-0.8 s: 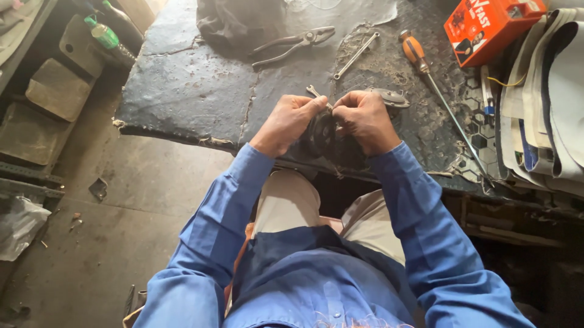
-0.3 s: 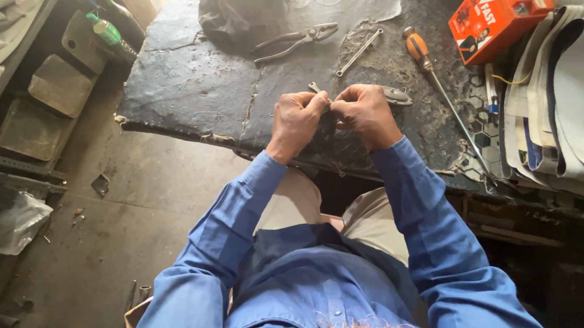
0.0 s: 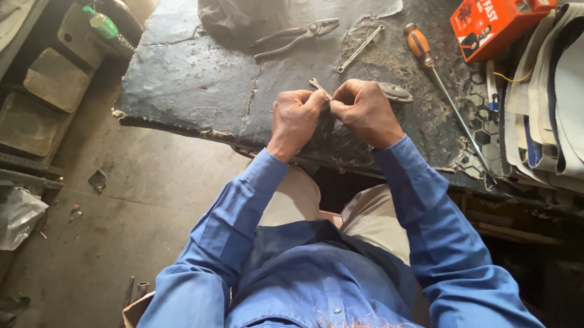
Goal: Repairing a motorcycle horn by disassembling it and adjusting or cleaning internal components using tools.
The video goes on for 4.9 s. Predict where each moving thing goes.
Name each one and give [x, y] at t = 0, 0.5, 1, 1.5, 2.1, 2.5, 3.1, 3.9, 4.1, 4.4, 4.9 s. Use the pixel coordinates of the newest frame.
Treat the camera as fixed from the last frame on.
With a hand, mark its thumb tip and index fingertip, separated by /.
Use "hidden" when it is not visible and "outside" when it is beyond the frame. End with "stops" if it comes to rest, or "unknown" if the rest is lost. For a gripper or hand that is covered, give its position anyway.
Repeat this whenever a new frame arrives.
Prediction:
black round motorcycle horn: [324, 123] [329, 122] [332, 121] [323, 112] [326, 114] [328, 123] [335, 152] [331, 171] [333, 168] [333, 167] [330, 163]
left hand: [322, 92]/[323, 102] [329, 93]/[328, 102] [332, 91]/[330, 96] [322, 78]/[323, 86] [324, 84]/[323, 89] [324, 100]/[328, 102] [328, 144]/[334, 131] [328, 163]/[332, 149] [329, 162]/[332, 147] stops
right hand: [333, 103]/[334, 105] [338, 101]/[338, 107] [339, 101]/[339, 106] [326, 88]/[329, 91] [331, 93]/[330, 94] [336, 106]/[336, 106] [342, 139]/[342, 140] [340, 157]/[341, 155] [340, 156]/[339, 156] [342, 154]/[340, 153] [339, 152]/[339, 151]

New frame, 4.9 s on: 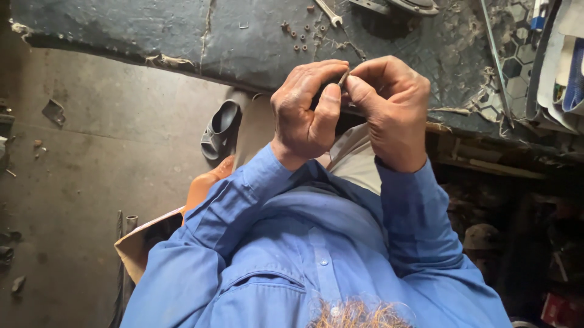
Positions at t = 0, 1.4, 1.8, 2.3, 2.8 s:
black round motorcycle horn: [339, 95] [334, 86] [333, 85] [331, 82] [326, 76]
left hand: [333, 90]/[339, 67] [324, 79]/[333, 58] [320, 73]/[330, 57] [316, 70]/[329, 54] [303, 50]/[326, 44]
right hand: [351, 79]/[351, 77] [348, 69]/[345, 71] [344, 67]/[343, 68] [342, 63]/[341, 66] [344, 51]/[345, 48]

